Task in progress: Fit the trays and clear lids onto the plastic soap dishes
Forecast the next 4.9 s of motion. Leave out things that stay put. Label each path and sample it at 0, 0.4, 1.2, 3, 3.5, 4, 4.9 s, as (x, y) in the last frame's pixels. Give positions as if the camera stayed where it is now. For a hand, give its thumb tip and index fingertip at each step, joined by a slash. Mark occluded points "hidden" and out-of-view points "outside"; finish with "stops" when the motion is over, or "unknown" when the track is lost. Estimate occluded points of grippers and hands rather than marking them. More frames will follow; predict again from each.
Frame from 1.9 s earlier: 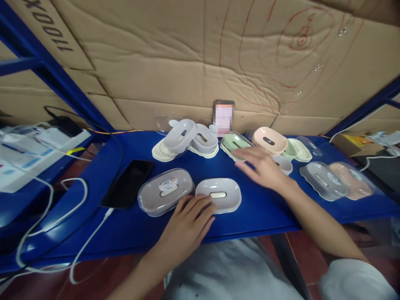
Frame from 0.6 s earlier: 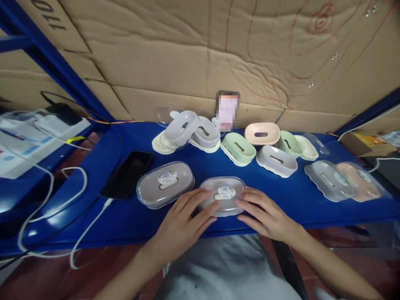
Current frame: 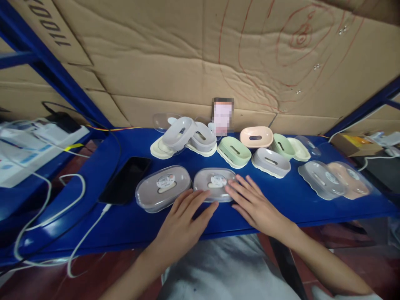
grey soap dish with cream base: (215, 185) (208, 169) stops
clear lid with sticker: (215, 182) (208, 167) stops
grey soap dish with cream base: (271, 162) (273, 167) (225, 203) (224, 207) (224, 207) (224, 207) (222, 212)
clear lid with sticker: hidden hidden hidden (224, 218) (201, 256) (208, 224) (224, 209)
left hand: (205, 211)/(217, 203) (210, 210)/(216, 189) (214, 223)/(223, 213) (194, 222)/(206, 216) unknown
right hand: (236, 205)/(226, 186) (272, 181)/(268, 170) (234, 168)/(226, 157) (241, 235)/(238, 228) outside/(225, 235) (234, 265)/(227, 227) (240, 231)/(229, 210)

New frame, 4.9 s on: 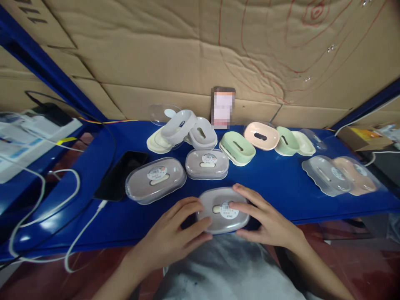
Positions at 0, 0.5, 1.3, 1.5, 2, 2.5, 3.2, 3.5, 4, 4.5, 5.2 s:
grey soap dish with clear lid: (156, 180) (156, 180) (197, 207) (217, 207) (259, 197) (260, 199) (257, 190) (255, 184) stops
grey soap dish with cream base: (207, 165) (207, 165) (219, 176) (246, 182) (271, 168) stops
clear lid with sticker: (208, 163) (208, 163) (220, 173) (248, 179) (272, 165) stops
grey soap dish with cream base: (222, 211) (234, 198) (294, 162) stops
clear lid with sticker: (223, 209) (235, 197) (296, 160) stops
green soap dish with cream base: (238, 148) (238, 148) (238, 148) (238, 148) (238, 148) (239, 145) (205, 190) (200, 190) (199, 194) (199, 194) (200, 191)
left hand: (206, 231)/(208, 223) (198, 214)/(203, 202) (180, 220)/(200, 206) (201, 217)/(220, 205) (232, 203)/(252, 187) (219, 162)/(231, 149) (210, 202)/(213, 196) (203, 209)/(211, 202) (194, 214)/(199, 204) (195, 212)/(201, 207) (195, 213)/(202, 205)
right hand: (240, 228)/(229, 207) (247, 217)/(242, 194) (228, 194)/(224, 173) (251, 200)/(251, 179) (256, 209)/(255, 185) (258, 214)/(256, 195) (252, 202)/(250, 187) (222, 211)/(212, 194) (216, 209)/(209, 197) (213, 205)/(203, 194) (163, 104)/(158, 100)

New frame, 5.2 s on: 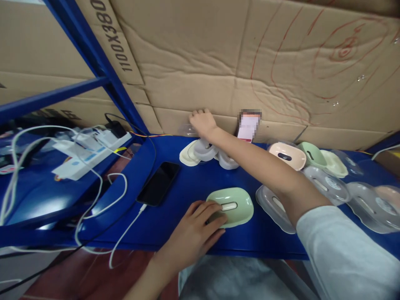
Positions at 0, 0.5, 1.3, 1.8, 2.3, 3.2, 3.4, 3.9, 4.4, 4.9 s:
green soap dish with cream base: (229, 207) (228, 208) (224, 206) (226, 207) (225, 205) (222, 206) (209, 206) (180, 203) (185, 184) (185, 184)
clear lid with sticker: (193, 128) (233, 191) (225, 203) (226, 203) (226, 201) (223, 203) (210, 202) (181, 199) (185, 179) (185, 179)
grey slotted tray: (227, 157) (227, 157) (227, 157) (227, 157) (227, 157) (227, 157) (227, 157) (227, 157) (227, 157) (238, 153)
clear lid with sticker: (198, 153) (198, 153) (198, 153) (198, 153) (198, 153) (198, 153) (198, 153) (201, 151) (222, 200) (223, 213)
left hand: (222, 228)/(229, 221) (220, 225)/(220, 204) (220, 224)/(218, 196) (219, 226)/(218, 200) (219, 222)/(220, 194) (217, 220)/(217, 196) (204, 221)/(202, 198) (179, 218)/(172, 199) (227, 221)/(219, 197) (222, 229)/(232, 206)
right hand: (197, 124)/(193, 120) (258, 192)/(238, 184) (238, 223)/(221, 209) (245, 221)/(219, 217) (240, 219)/(219, 206) (232, 224)/(224, 189) (230, 190)/(218, 177) (205, 157)/(207, 157) (246, 190)/(241, 192) (228, 170)/(226, 161)

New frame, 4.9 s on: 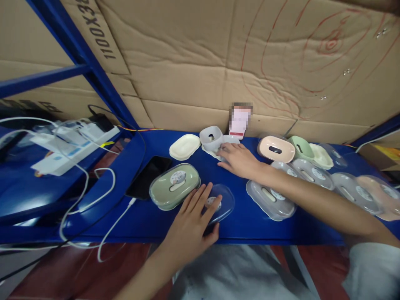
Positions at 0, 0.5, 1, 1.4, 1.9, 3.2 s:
grey slotted tray: (229, 146) (231, 152) (222, 162) (216, 170) (216, 184) (217, 177)
cream soap dish base: (215, 152) (215, 152) (215, 152) (215, 182) (218, 194) hidden
clear lid with sticker: (214, 203) (208, 194) (215, 205) (217, 208) (214, 180) (217, 175)
left hand: (212, 218)/(222, 196) (204, 211)/(216, 194) (214, 222)/(223, 206) (218, 225)/(224, 207) (217, 197)/(217, 186) (216, 191)/(223, 178)
right hand: (220, 162)/(218, 154) (231, 170)/(227, 169) (243, 174)/(224, 176) (228, 182)/(215, 179) (236, 187)/(220, 169) (239, 183)/(222, 172)

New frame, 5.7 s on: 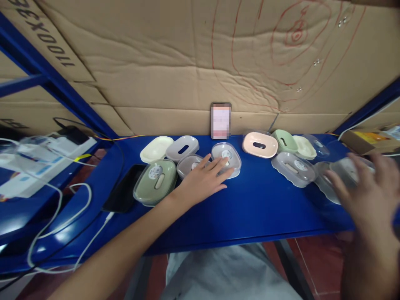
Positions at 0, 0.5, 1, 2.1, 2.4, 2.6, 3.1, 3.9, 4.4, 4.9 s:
grey soap dish with clear lid: (226, 159) (225, 154) (215, 149) stops
grey soap dish with cream base: (351, 173) hidden hidden (342, 151) stops
clear lid with sticker: (352, 171) hidden hidden (343, 148) stops
peach slotted tray: (260, 144) (260, 144) (260, 145) (250, 149) (247, 165) (241, 180) (239, 190) (243, 183) (237, 164) (238, 182)
green slotted tray: (284, 141) (284, 141) (284, 141) (281, 138) (286, 136) (290, 134) (257, 135) (250, 135) stops
cream soap dish base: hidden hidden hidden hidden (277, 144) (277, 144) (278, 142) (280, 138) (249, 191) (243, 196)
left hand: (225, 184)/(233, 169) (224, 178)/(230, 164) (256, 169)/(267, 152) (258, 170)/(263, 153) (255, 181)/(266, 166) (249, 196)/(258, 187) (243, 206)/(248, 197) (249, 201)/(254, 188) (240, 182)/(242, 165) (250, 195)/(251, 183)

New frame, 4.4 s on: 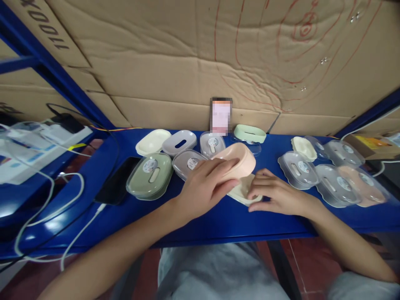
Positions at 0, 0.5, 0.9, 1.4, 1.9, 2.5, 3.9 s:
peach slotted tray: (234, 163) (234, 181) (233, 179) (234, 180) (235, 185) stops
green slotted tray: (250, 133) (250, 133) (250, 133) (250, 133) (260, 134) (270, 140) (270, 140)
cream soap dish base: (244, 191) (239, 195) (239, 192) (239, 191) (240, 197) (239, 198) (237, 197)
clear lid with sticker: (241, 137) (241, 137) (241, 137) (241, 137) (241, 137) (242, 147) (233, 181)
left hand: (236, 181)/(238, 164) (246, 195)/(248, 182) (235, 195)/(239, 183) (231, 195)/(239, 184) (228, 201)/(240, 194) (228, 202)/(235, 196) (227, 194)/(238, 185)
right hand: (249, 210)/(249, 203) (258, 189)/(250, 169) (245, 194)/(234, 181) (250, 170)/(240, 161) (261, 143)/(263, 136) (247, 155)/(248, 143) (243, 199)/(239, 173)

